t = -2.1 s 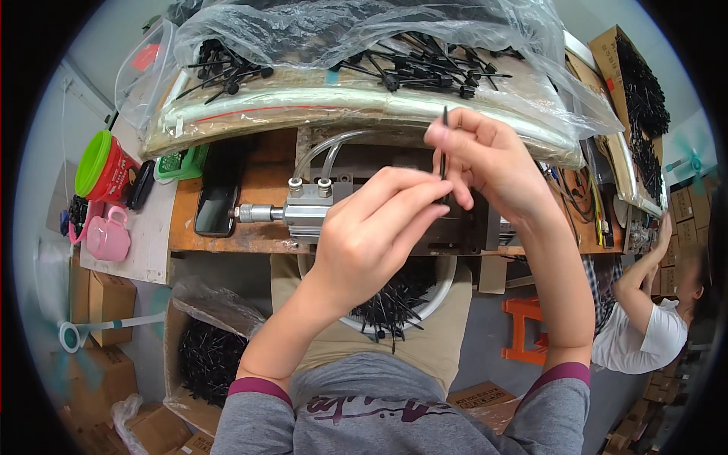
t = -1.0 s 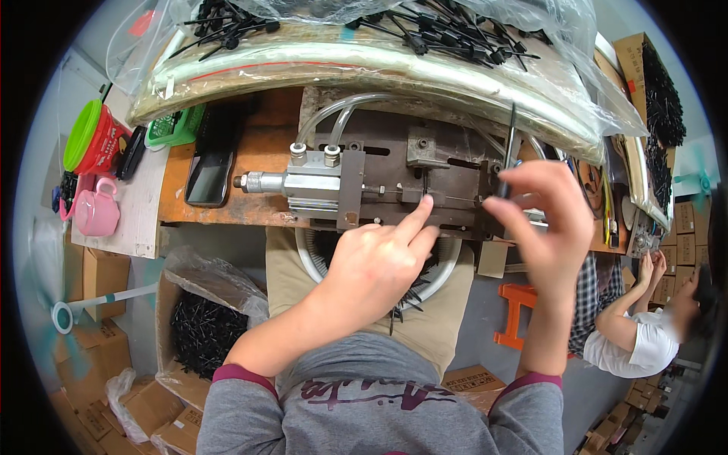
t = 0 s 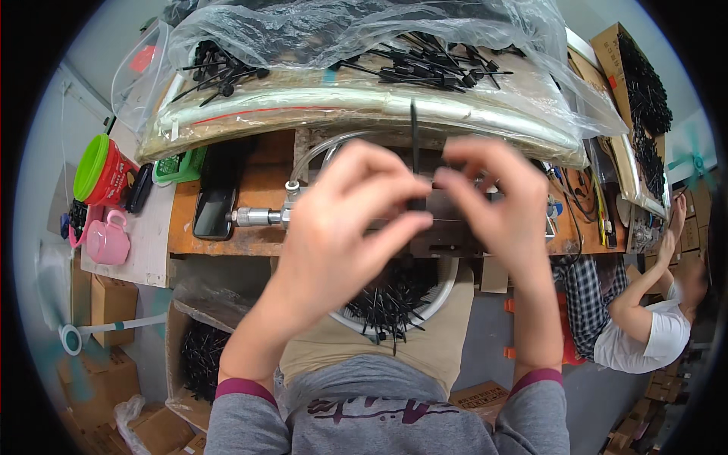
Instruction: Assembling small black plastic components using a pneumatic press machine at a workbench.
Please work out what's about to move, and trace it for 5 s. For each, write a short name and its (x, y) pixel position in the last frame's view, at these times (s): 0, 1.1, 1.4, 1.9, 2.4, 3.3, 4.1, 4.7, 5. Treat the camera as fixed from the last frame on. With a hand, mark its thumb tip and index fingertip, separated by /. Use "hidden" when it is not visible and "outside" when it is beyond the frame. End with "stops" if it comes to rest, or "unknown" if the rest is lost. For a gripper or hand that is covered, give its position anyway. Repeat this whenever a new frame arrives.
black plastic stem with round head: (415, 154) (414, 203) hidden hidden hidden hidden hidden hidden hidden
black plastic stem with round head: hidden hidden (434, 203) (413, 212) (415, 213) (414, 209) hidden hidden hidden
black plastic stem with round head: hidden (512, 50) (451, 175) (489, 202) (422, 241) (403, 226) (413, 211) stops
bunch of black plastic stems: (423, 66) (423, 66) (423, 66) (423, 66) (423, 66) (423, 66) (412, 61) (490, 44) (512, 45)
left hand: (416, 220)/(423, 189) (447, 264)/(451, 221) (409, 230)/(417, 191) (408, 278)/(413, 259) (440, 283)/(443, 258) (381, 280)/(394, 260) (403, 277)/(407, 260) (405, 272)/(409, 257) (434, 293)/(433, 249)
right hand: (441, 180)/(454, 151) (524, 74)/(519, 71) (470, 198)/(460, 173) (487, 230)/(501, 200) (435, 278)/(442, 244) (417, 272)/(414, 255) (428, 75)/(422, 50) (476, 51)/(486, 63) (513, 29)/(492, 33)

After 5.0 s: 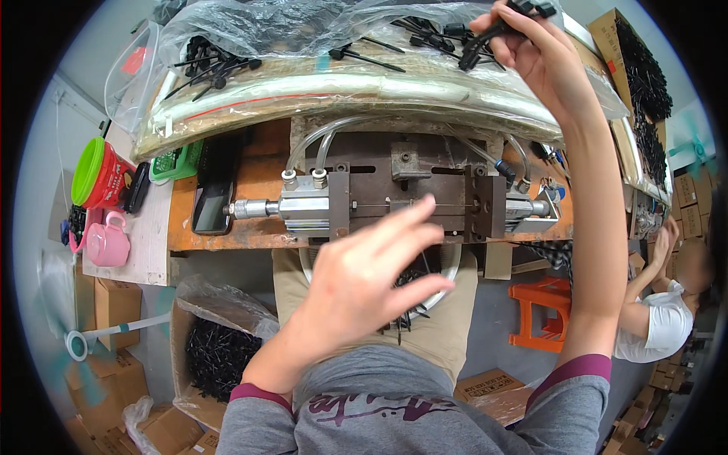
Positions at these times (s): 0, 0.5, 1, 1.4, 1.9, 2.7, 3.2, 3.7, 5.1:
bunch of black plastic stems: (503, 27) (472, 153) (511, 205) (493, 229) (503, 233) (511, 223) (503, 248) (487, 250) (493, 262)
black plastic stem with round head: hidden (441, 209) (411, 202) (411, 204) hidden hidden hidden hidden hidden
black plastic stem with round head: hidden hidden (458, 216) (441, 254) (419, 237) (411, 204) (411, 196) (423, 239) hidden
left hand: (435, 279)/(432, 234) (425, 253)/(423, 204) (415, 271)/(413, 253) (423, 278)/(424, 240) (418, 280)/(424, 267) (408, 269)/(409, 253) (409, 260)/(408, 244) (411, 281)/(406, 252) (408, 266)/(412, 245)
right hand: (503, 12)/(482, 17) (472, 151)/(454, 157) (520, 189)/(499, 212) (498, 217)/(482, 243) (511, 219)/(498, 242) (502, 220)/(485, 215) (489, 251)/(473, 252) (478, 249)/(460, 264) (468, 245)/(472, 221)

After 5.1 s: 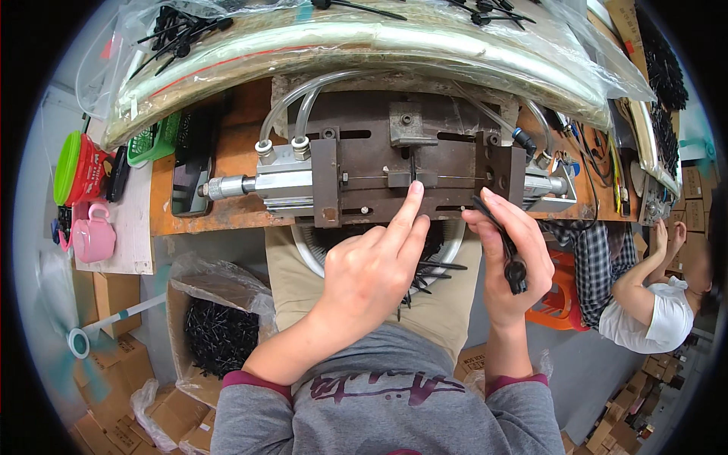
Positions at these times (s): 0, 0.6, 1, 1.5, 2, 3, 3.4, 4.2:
bunch of black plastic stems: (507, 248) (476, 254) (509, 212) (505, 227) (483, 202) hidden hidden hidden
black plastic stem with round head: (412, 169) (412, 185) hidden hidden hidden hidden hidden hidden
black plastic stem with round head: hidden hidden (430, 229) (412, 171) (413, 222) hidden hidden hidden
black plastic stem with round head: hidden hidden hidden hidden (439, 231) (410, 245) hidden hidden
black plastic stem with round head: hidden hidden hidden hidden hidden (434, 214) (415, 170) hidden
pair of black plastic stems: hidden (393, 284) (379, 308) (391, 313) (402, 318) (365, 273) (360, 246) hidden
left hand: (409, 245)/(414, 222) (444, 309)/(456, 246) (429, 292)/(427, 257) (413, 237)/(408, 219) (439, 285)/(442, 255) (409, 290)/(403, 242) (369, 251)/(406, 272) (397, 323)/(386, 342)
right hand: (479, 225)/(486, 199) (476, 218)/(484, 192) (502, 200)/(504, 169) (500, 214)/(501, 187) (479, 203)/(499, 176) (427, 257)/(433, 235) (421, 245)/(417, 220) (601, 156)/(576, 150)

